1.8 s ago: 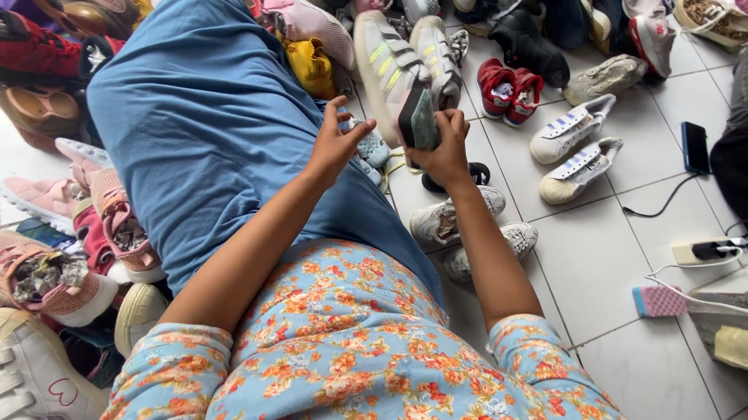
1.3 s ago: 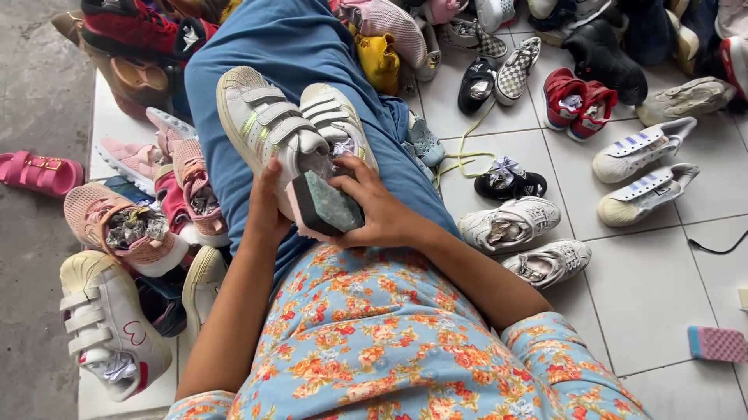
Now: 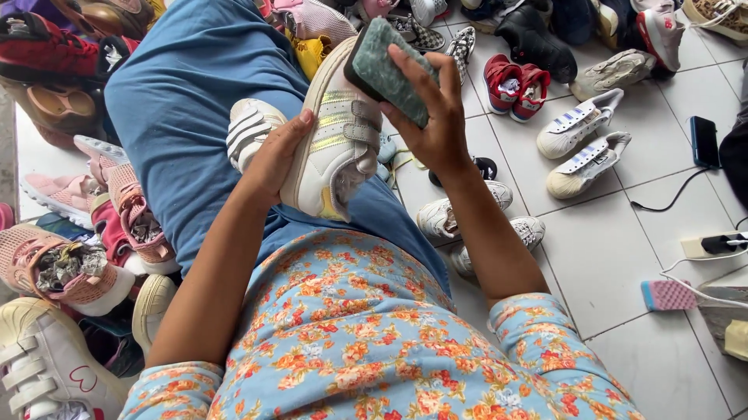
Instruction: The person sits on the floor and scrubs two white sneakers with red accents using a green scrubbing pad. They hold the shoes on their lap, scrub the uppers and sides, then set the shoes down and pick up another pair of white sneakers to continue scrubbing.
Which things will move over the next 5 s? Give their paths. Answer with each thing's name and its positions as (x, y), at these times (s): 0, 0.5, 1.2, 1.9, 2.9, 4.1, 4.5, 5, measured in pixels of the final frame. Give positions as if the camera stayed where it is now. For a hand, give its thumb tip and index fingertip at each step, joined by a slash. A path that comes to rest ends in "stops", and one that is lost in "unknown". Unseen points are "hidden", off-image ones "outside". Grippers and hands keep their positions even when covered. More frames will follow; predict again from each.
green and pink scrubbing sponge: (390, 72) (393, 124) (375, 122) (389, 155) (376, 119) (383, 89) (403, 108) (369, 155)
white velcro sneaker with iridescent stripes: (334, 134) (346, 146) (348, 163) (340, 148) (342, 155) (343, 158) (335, 146) (330, 143)
left hand: (308, 115)/(335, 123) (312, 123)/(359, 137) (318, 137)/(358, 151) (301, 133)/(346, 138) (308, 131)/(352, 143) (308, 147)/(337, 147) (293, 133)/(340, 140) (289, 130)/(334, 133)
right hand: (384, 101)/(400, 52) (390, 155)/(406, 107) (376, 148)/(383, 102) (384, 182)/(398, 140) (374, 149)/(383, 103) (380, 114)/(386, 71) (399, 135)/(414, 95) (365, 185)/(376, 141)

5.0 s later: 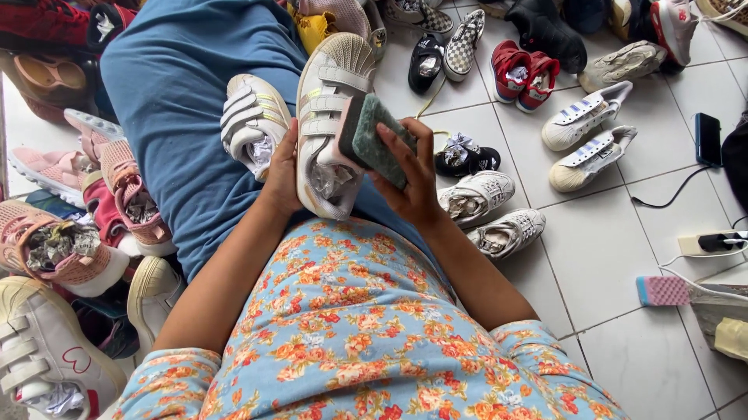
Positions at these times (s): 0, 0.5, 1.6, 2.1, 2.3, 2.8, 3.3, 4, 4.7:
green and pink scrubbing sponge: (375, 140) (385, 60) (403, 97) (363, 105) (412, 90) (445, 215) (448, 234) (607, 314) (598, 327)
white velcro sneaker with iridescent stripes: (333, 126) (340, 135) (335, 129) (335, 137) (336, 135) (330, 127) (321, 118) (318, 122) (316, 125)
left hand: (291, 111)/(338, 116) (305, 124)/(339, 123) (295, 115)/(338, 121) (299, 112)/(344, 121) (295, 118)/(337, 125) (294, 112)/(331, 119) (289, 100)/(324, 106) (287, 115)/(319, 113) (282, 118)/(311, 115)
right hand: (369, 171)/(383, 126) (382, 88)/(385, 38) (394, 124)/(412, 81) (357, 137)/(363, 89) (405, 114)/(426, 75) (432, 230)/(463, 205) (434, 248)/(466, 224) (585, 307)/(630, 335) (581, 320)/(617, 346)

